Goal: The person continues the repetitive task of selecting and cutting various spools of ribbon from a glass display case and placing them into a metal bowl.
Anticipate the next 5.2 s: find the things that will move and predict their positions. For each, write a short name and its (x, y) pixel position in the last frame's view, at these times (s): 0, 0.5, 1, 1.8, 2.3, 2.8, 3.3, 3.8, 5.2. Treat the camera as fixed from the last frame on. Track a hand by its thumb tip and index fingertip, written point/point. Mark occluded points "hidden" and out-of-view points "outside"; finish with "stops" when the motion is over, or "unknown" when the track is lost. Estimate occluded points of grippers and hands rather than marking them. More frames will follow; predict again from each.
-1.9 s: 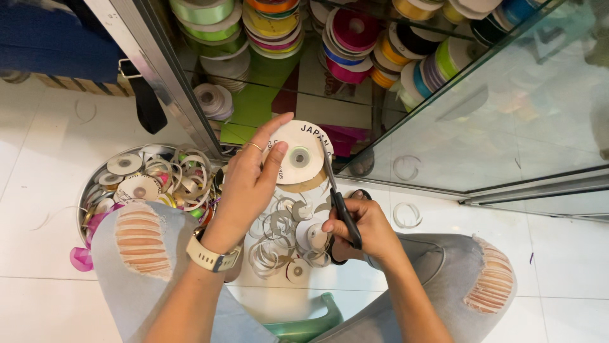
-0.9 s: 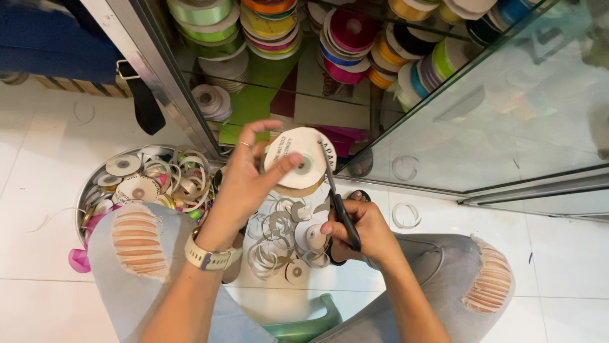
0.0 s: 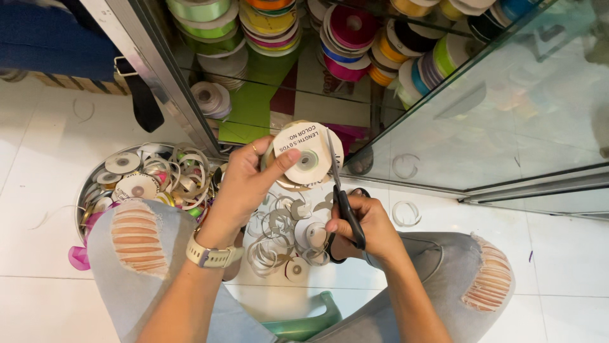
cardboard spool of pale green ribbon: (305, 157) (305, 164) (298, 154) (290, 140) (316, 155) (316, 155) (300, 150) (315, 135) (318, 148)
left hand: (300, 151)/(297, 152) (296, 152)/(294, 156) (280, 139)/(290, 140) (270, 132)/(273, 132) (293, 151)/(299, 145) (293, 153)/(297, 143) (282, 138)/(283, 149) (296, 150)/(270, 124) (301, 161)/(304, 129)
right hand: (323, 226)/(335, 224) (320, 231)/(331, 226) (329, 217)/(337, 220) (315, 225)/(329, 210) (315, 209)/(340, 202) (316, 214)/(336, 209) (320, 225)/(334, 222) (324, 214)/(334, 218) (326, 213)/(337, 216)

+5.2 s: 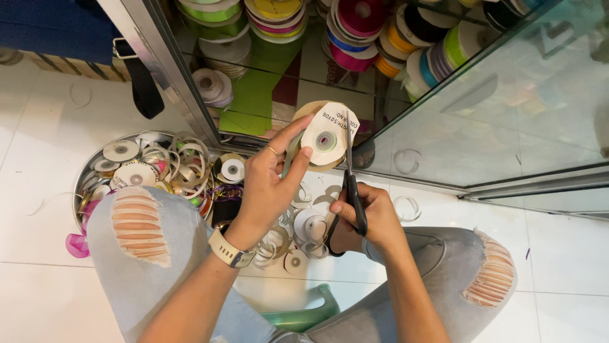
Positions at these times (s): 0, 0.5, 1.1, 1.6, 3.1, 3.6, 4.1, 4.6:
cardboard spool of pale green ribbon: (324, 138) (315, 138) (317, 143) (310, 148) (313, 151) (311, 148) (304, 143) (311, 143)
black-handled scissors: (349, 177) (346, 181) (342, 184) (341, 186) (342, 187) (340, 184) (346, 184) (346, 179)
left hand: (305, 152)/(309, 118) (293, 142)/(303, 114) (294, 143)/(308, 116) (293, 144)/(306, 116) (296, 141)/(315, 120) (309, 149)/(310, 120) (296, 143)/(296, 115) (303, 152)/(300, 116)
right hand: (328, 206)/(339, 209) (325, 208)/(338, 209) (321, 209)/(330, 202) (324, 215)/(331, 214) (325, 219)/(338, 219) (322, 214)/(335, 217) (324, 215)/(333, 209) (322, 206)/(349, 196)

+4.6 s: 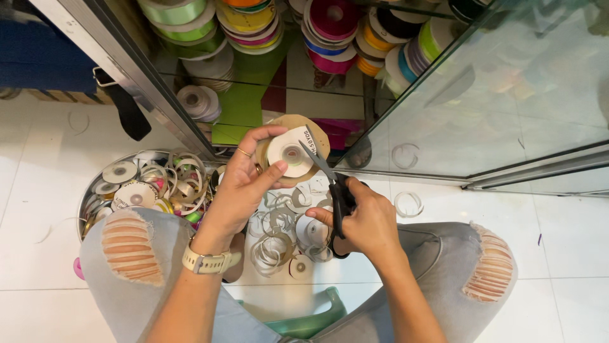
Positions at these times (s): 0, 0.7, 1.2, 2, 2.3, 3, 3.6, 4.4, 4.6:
cardboard spool of pale green ribbon: (292, 152) (296, 147) (333, 167) (333, 168) (320, 169) (304, 166) (291, 167) (286, 172) (284, 171)
black-handled scissors: (334, 183) (352, 179) (393, 163) (393, 172) (374, 179) (340, 189) (332, 190) (327, 191) (326, 190)
left hand: (285, 161)/(279, 126) (290, 164)/(282, 124) (310, 173)/(309, 146) (318, 178)/(316, 149) (305, 169)/(308, 134) (287, 167)/(298, 152) (277, 166)/(285, 149) (274, 164)/(284, 146) (274, 165)/(281, 143)
right hand: (312, 212)/(339, 199) (318, 208)/(328, 190) (347, 182)/(359, 176) (348, 183)/(360, 178) (333, 189)/(349, 183) (317, 213)/(338, 198) (312, 216)/(335, 199) (312, 220)/(332, 210) (309, 222)/(325, 213)

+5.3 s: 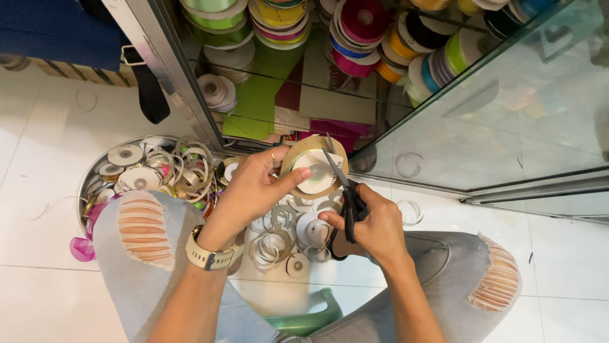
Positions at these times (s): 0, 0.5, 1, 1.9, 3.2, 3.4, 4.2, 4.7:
cardboard spool of pale green ribbon: (315, 170) (309, 167) (312, 174) (312, 155) (355, 185) (345, 181) (321, 166) (313, 160)
black-handled scissors: (347, 188) (345, 188) (344, 188) (360, 187) (409, 170) (405, 169) (387, 182) (346, 188)
left hand: (311, 171)/(307, 163) (305, 161)/(302, 154) (306, 174)/(305, 161) (304, 163)/(300, 145) (348, 189)/(348, 188) (346, 190)/(344, 178) (325, 174)/(308, 155) (317, 164)/(296, 150)
right hand: (322, 216)/(346, 204) (325, 217)/(347, 211) (322, 218)/(349, 209) (335, 210)/(344, 204) (367, 170)/(369, 178) (372, 170)/(369, 178) (350, 198)/(362, 180) (322, 214)/(348, 202)

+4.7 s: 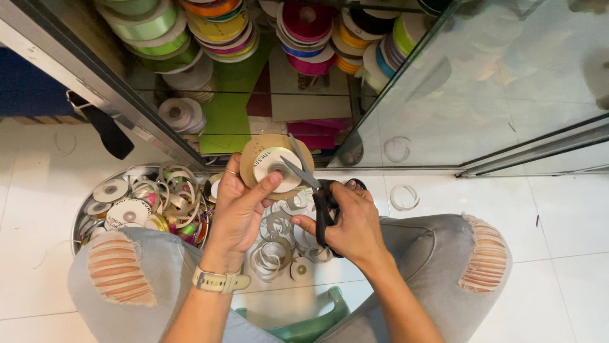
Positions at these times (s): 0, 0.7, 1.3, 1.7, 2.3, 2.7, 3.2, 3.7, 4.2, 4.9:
cardboard spool of pale green ribbon: (277, 169) (275, 168) (269, 165) (258, 161) (264, 160) (271, 163) (270, 163) (272, 163) (276, 164) (292, 178)
black-handled scissors: (319, 190) (317, 191) (317, 190) (325, 187) (310, 190) (313, 189) (310, 191) (310, 192) (335, 183) (363, 168)
left hand: (280, 172)/(258, 161) (277, 170)/(255, 164) (275, 169)/(248, 161) (261, 163)/(239, 147) (262, 159)/(254, 144) (272, 167)/(257, 146) (272, 166)/(257, 147) (273, 166)/(257, 147) (278, 173)/(260, 152) (288, 176)/(279, 160)
right hand: (298, 220)/(324, 203) (300, 222)/(321, 208) (303, 219)/(322, 210) (303, 216)/(314, 206) (290, 222)/(309, 203) (291, 220)/(318, 204) (290, 222)/(313, 209) (294, 219)/(308, 212) (313, 212)/(315, 201) (328, 188)/(334, 177)

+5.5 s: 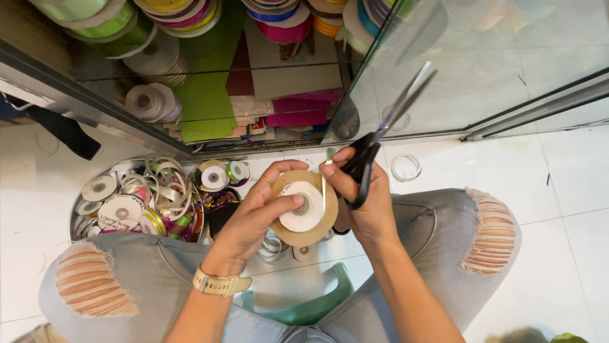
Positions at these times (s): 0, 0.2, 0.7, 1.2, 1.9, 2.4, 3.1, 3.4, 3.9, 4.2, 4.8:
cardboard spool of pale green ribbon: (303, 206) (297, 205) (306, 189) (313, 208) (302, 174) (316, 166) (332, 151) (331, 150) (318, 155) (301, 164) (318, 160)
black-handled scissors: (369, 148) (355, 145) (372, 153) (357, 144) (344, 165) (370, 151) (390, 142) (390, 143) (372, 152) (356, 152) (375, 149)
left hand: (303, 198)/(302, 164) (293, 183)/(293, 157) (324, 213)/(304, 164) (312, 235)/(321, 189) (307, 200)/(283, 159) (281, 176)/(280, 166) (296, 185)/(285, 172) (295, 180)/(290, 162) (305, 185)/(285, 156) (283, 173)/(276, 152) (271, 175)/(275, 162)
right hand: (323, 168)/(335, 159) (312, 173)/(325, 163) (326, 164)/(341, 161) (324, 167)/(329, 161) (310, 185)/(323, 173) (319, 175)/(338, 155) (343, 157)/(351, 142) (342, 158)/(350, 143) (316, 173)/(330, 160) (310, 178)/(315, 167) (325, 163)/(336, 160)

